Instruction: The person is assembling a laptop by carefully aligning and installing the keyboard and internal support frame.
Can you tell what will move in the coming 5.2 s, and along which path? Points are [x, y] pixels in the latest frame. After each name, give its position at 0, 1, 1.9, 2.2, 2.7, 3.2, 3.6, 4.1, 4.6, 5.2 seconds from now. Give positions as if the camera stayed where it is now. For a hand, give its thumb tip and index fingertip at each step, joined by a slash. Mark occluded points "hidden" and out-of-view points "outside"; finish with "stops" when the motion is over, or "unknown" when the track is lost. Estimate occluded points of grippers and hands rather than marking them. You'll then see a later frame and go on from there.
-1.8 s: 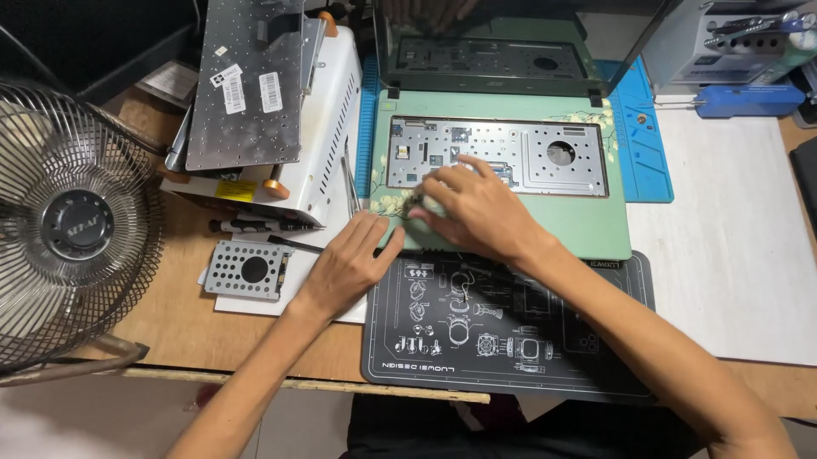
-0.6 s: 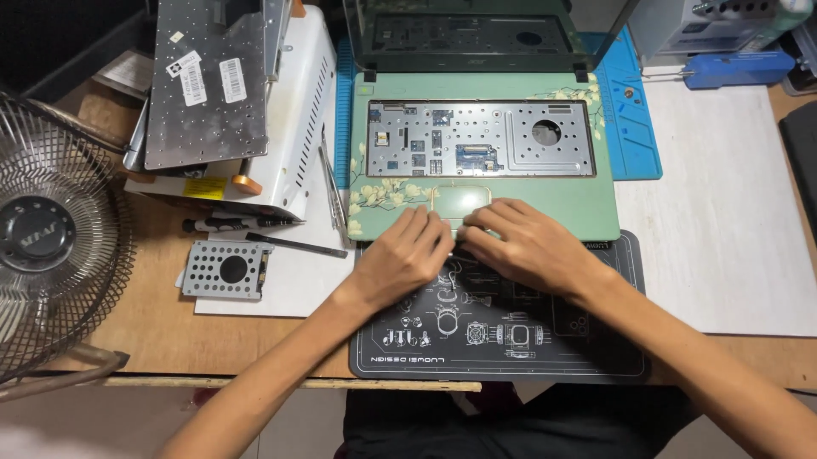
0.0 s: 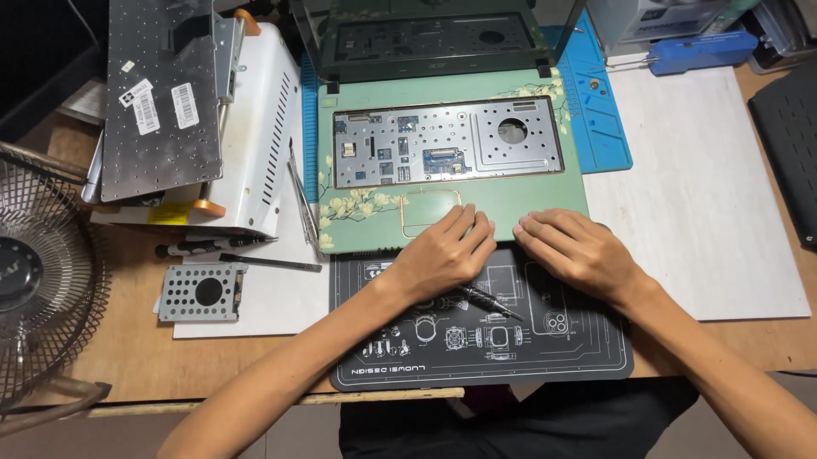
black and silver precision screwdriver: [492, 303] [467, 291] [598, 272] [602, 246] [566, 189] [555, 151] [549, 124] [489, 92] [445, 74] [453, 45]
left hand: [486, 237]/[485, 229] [477, 231]/[480, 241] [553, 220]/[559, 209] [571, 213]/[560, 177] [565, 127]/[563, 89] [548, 112]/[557, 88] [522, 93]/[522, 85] [415, 109]/[417, 90] [416, 100]/[426, 86] [430, 91]/[434, 86]
right hand: [524, 240]/[522, 237] [500, 299]/[473, 277] [577, 242]/[581, 229] [574, 218]/[576, 203] [553, 163]/[560, 150] [549, 127]/[551, 117] [542, 106]/[548, 101] [474, 105]/[492, 108] [436, 70]/[448, 76] [453, 30]/[463, 37]

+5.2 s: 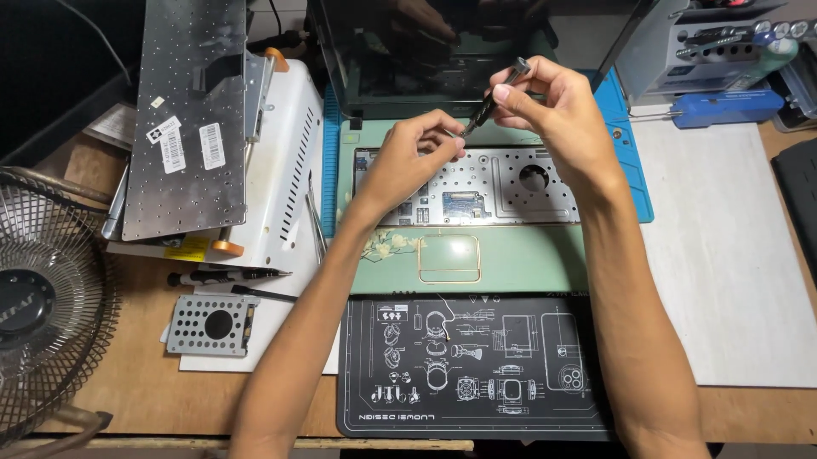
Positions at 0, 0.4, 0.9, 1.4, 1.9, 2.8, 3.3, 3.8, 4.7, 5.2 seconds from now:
black and silver precision screwdriver: [492, 102] [482, 105] [497, 90] [513, 85] [514, 84] [511, 81] [507, 85] [508, 84] [458, 191] [454, 191]
tiny screw: [460, 138] [454, 130] [460, 120] hidden hidden [455, 114] [455, 116] [460, 117] hidden hidden
left hand: [464, 143]/[468, 138] [456, 133]/[455, 135] [456, 122]/[457, 128] [445, 118]/[447, 119] [454, 123]/[448, 120] [447, 117]/[461, 121] [449, 116]/[461, 122] [453, 121]/[465, 118] [439, 133]/[456, 133] [441, 161]/[458, 155]
right hand: [494, 90]/[502, 96] [478, 100]/[497, 99] [495, 79]/[510, 87] [517, 70]/[527, 71] [520, 67]/[532, 69] [518, 65]/[547, 76] [510, 70]/[529, 75] [513, 72]/[541, 75] [453, 204]/[467, 192] [452, 203]/[460, 194]

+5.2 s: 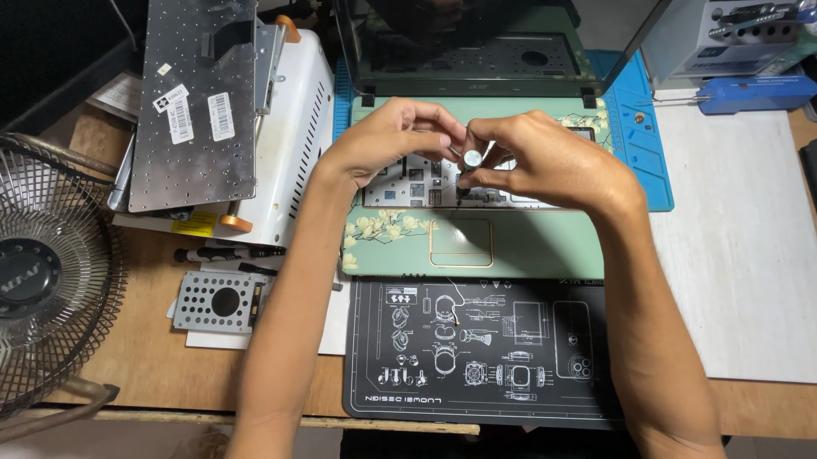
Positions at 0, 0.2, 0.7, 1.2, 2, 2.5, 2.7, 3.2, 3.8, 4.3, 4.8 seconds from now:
left hand: [456, 140]/[473, 134] [456, 189]/[477, 169] [465, 190]/[476, 193] [473, 188]/[479, 192] [471, 213]/[495, 177] [470, 217]/[493, 184] [469, 217]/[491, 191] [468, 216]/[488, 191] [469, 218]/[494, 188] [470, 217]/[486, 195] [470, 217]/[486, 194]
right hand: [465, 183]/[475, 174] [476, 187]/[475, 173] [452, 186]/[479, 169] [449, 183]/[489, 175] [471, 173]/[498, 163] [470, 173]/[497, 170] [467, 177]/[493, 174] stops

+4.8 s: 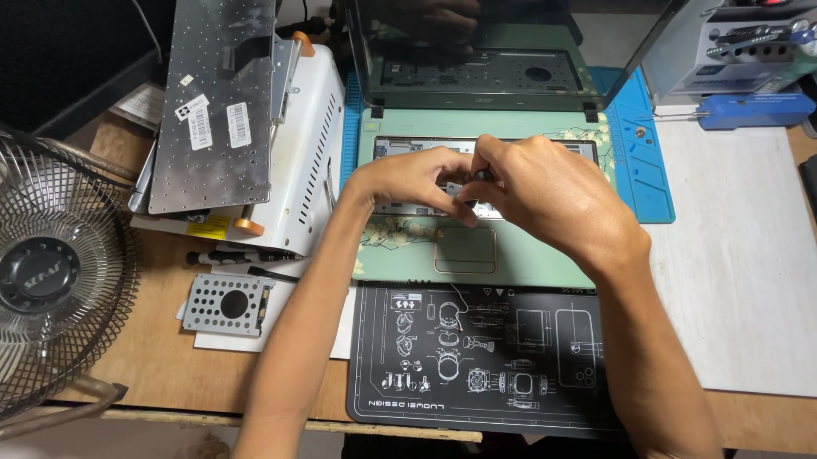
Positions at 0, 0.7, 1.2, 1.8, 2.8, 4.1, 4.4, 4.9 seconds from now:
black and silver precision screwdriver: [479, 182] [478, 181] [478, 180] [479, 180] [478, 180] [484, 135] [610, 82] [740, 182]
left hand: [474, 224]/[491, 202] [477, 223]/[481, 192] [471, 199]/[486, 201] [475, 210]/[485, 199] [474, 210]/[489, 196] [481, 176]/[489, 181] [496, 162]/[506, 163] [509, 167]/[515, 169]
right hand: [466, 191]/[493, 184] [469, 193]/[496, 183] [465, 194]/[495, 189] [470, 193]/[484, 189] [471, 187]/[496, 182] [478, 160]/[488, 155] [592, 83]/[572, 62] [729, 185]/[737, 178]

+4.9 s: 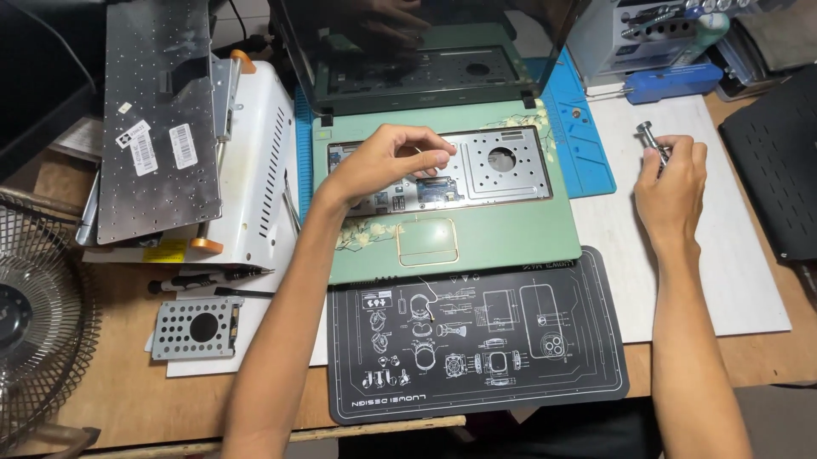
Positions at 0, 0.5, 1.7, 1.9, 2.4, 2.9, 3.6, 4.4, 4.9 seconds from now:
left hand: [448, 157]/[456, 159] [433, 149]/[440, 152] [449, 155]/[455, 149] [446, 149]/[449, 134] [440, 152]/[442, 142] [434, 156]/[440, 145] [436, 157]/[439, 145] [399, 126]/[409, 116] [400, 131]/[409, 125]
right hand: [654, 151]/[660, 144] [639, 152]/[654, 145] [504, 122]/[508, 120] [453, 153]/[458, 146] [441, 160]/[442, 148] [443, 163]/[439, 155] [443, 163]/[436, 157] [452, 156]/[438, 153] [448, 164]/[440, 163]

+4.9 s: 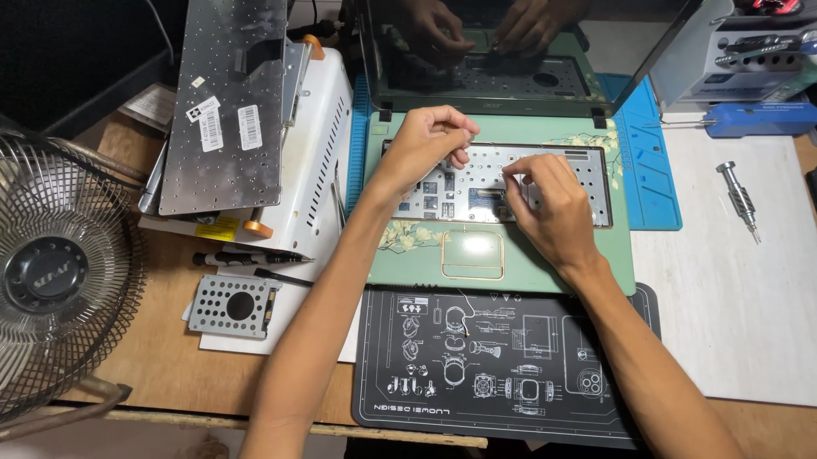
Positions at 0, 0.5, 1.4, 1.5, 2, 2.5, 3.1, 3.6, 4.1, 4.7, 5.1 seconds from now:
tiny screw: hidden hidden hidden hidden hidden hidden hidden hidden [530, 158] [516, 162] [512, 163]
left hand: [468, 137]/[477, 131] [464, 139]/[476, 133] [465, 143]/[478, 142] [466, 142]/[479, 141] [466, 145]/[480, 146] [468, 154]/[479, 156] [476, 157]/[480, 164] [475, 156]/[471, 166] [475, 157]/[471, 168] [497, 175]/[502, 168] [502, 177]/[505, 175]
right hand: [511, 178]/[504, 175] [510, 177]/[499, 167] [507, 182]/[500, 175] [509, 183]/[500, 175] [509, 183]/[501, 176] [509, 183]/[499, 176] [510, 180]/[499, 175] [533, 159]/[530, 157] [535, 154]/[531, 153] [517, 160]/[515, 157] [513, 165]/[513, 159]

